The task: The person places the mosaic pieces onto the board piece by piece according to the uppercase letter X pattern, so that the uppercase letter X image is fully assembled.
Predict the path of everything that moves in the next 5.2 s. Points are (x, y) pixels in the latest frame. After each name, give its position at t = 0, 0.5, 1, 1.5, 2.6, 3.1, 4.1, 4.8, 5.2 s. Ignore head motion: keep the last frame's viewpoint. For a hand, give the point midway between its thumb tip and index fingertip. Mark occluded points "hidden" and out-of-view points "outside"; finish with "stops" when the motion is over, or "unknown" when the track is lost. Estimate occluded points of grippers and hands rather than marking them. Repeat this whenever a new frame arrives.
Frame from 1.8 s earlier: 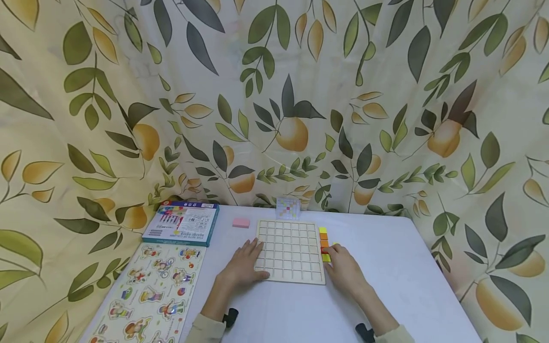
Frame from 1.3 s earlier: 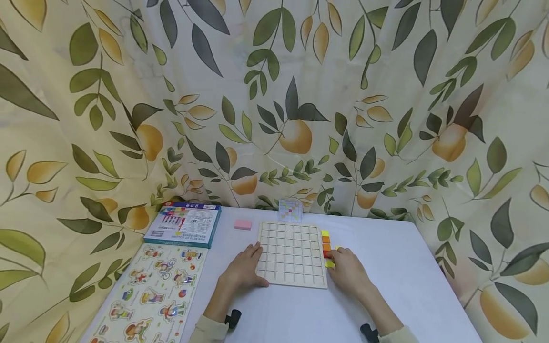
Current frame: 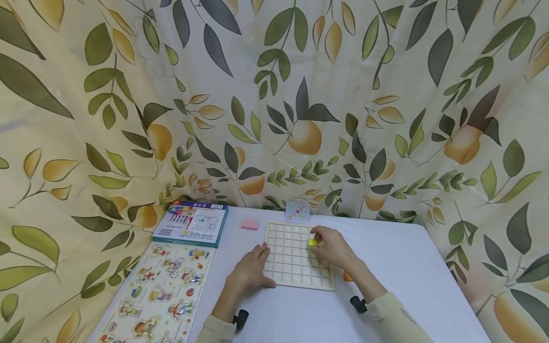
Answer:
yellow square tile: (312, 243) (296, 235) (284, 233) stops
yellow square tile: hidden hidden (344, 257) (344, 257) hidden hidden (344, 256) (323, 246) (307, 242)
right hand: (321, 240) (306, 232) (294, 230) (291, 231) (322, 236) (347, 248) (354, 254) (335, 242) (317, 238)

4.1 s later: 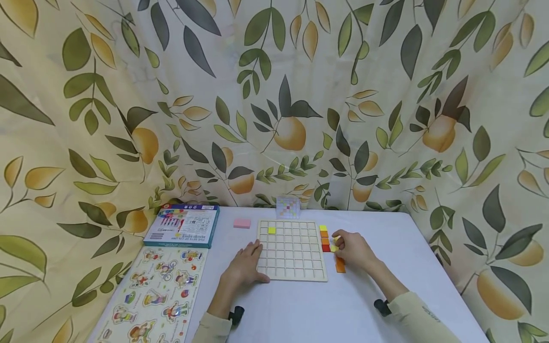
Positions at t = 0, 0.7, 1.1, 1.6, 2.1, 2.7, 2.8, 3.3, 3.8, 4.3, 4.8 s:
yellow square tile: (334, 248) (313, 239) (298, 236) (286, 236) (281, 237) stops
right hand: (344, 245) (325, 234) (307, 232) (295, 233) (290, 235) (294, 232) (297, 232) (316, 234) (336, 245) stops

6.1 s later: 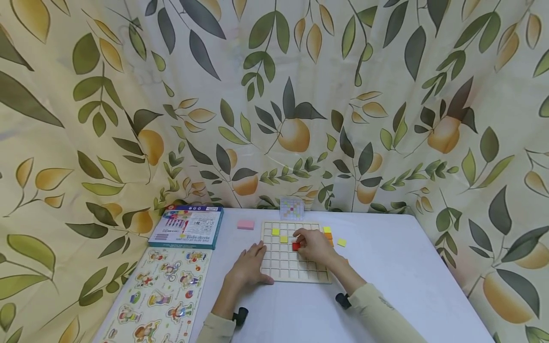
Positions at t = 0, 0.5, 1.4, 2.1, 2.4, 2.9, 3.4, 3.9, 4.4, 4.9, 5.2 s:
yellow square tile: (341, 242) (341, 242) hidden (342, 241) (342, 241) (329, 240) (309, 247) (302, 253) stops
right hand: (306, 243) (303, 244) (342, 236) (353, 239) (353, 239) (341, 236) (319, 244) (312, 251) (317, 246) (336, 228) (337, 227)

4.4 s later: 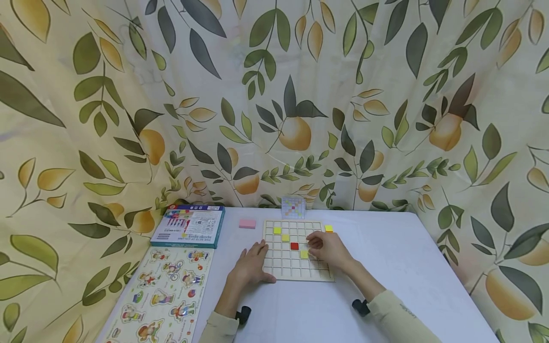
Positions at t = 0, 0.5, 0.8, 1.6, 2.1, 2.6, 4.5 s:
yellow square tile: (329, 228) (329, 227) (328, 227) (329, 228) (323, 236) (316, 258) (314, 264)
right hand: (319, 244) (338, 226) (338, 226) (342, 224) (336, 231) (328, 252) (355, 268)

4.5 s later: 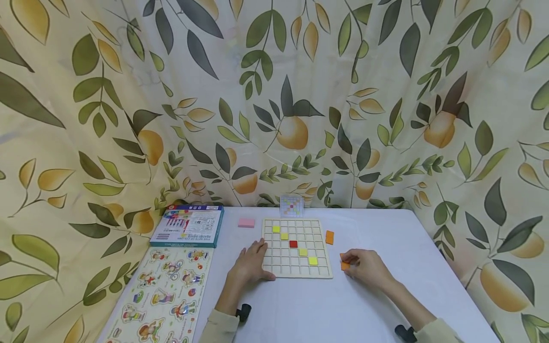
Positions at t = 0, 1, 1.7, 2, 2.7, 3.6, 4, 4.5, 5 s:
orange square tile: (345, 267) (326, 247) (313, 231) (308, 230) stops
orange square tile: (343, 257) (343, 257) (343, 257) (343, 257) (343, 257) (345, 258) (343, 257) (329, 247) (311, 238)
right hand: (353, 265) (335, 242) (322, 228) (318, 226) (332, 231) (355, 256) (355, 253) (342, 242) (323, 235)

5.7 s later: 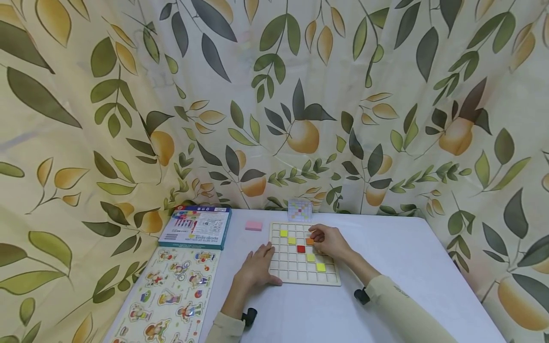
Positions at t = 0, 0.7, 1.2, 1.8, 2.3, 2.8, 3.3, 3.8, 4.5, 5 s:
orange square tile: hidden hidden (338, 246) (339, 249) (322, 245) (302, 250) (293, 254) stops
right hand: (321, 237) (335, 236) (346, 244) (349, 246) (330, 244) (310, 248) (301, 252) (301, 254) (316, 239) (347, 239)

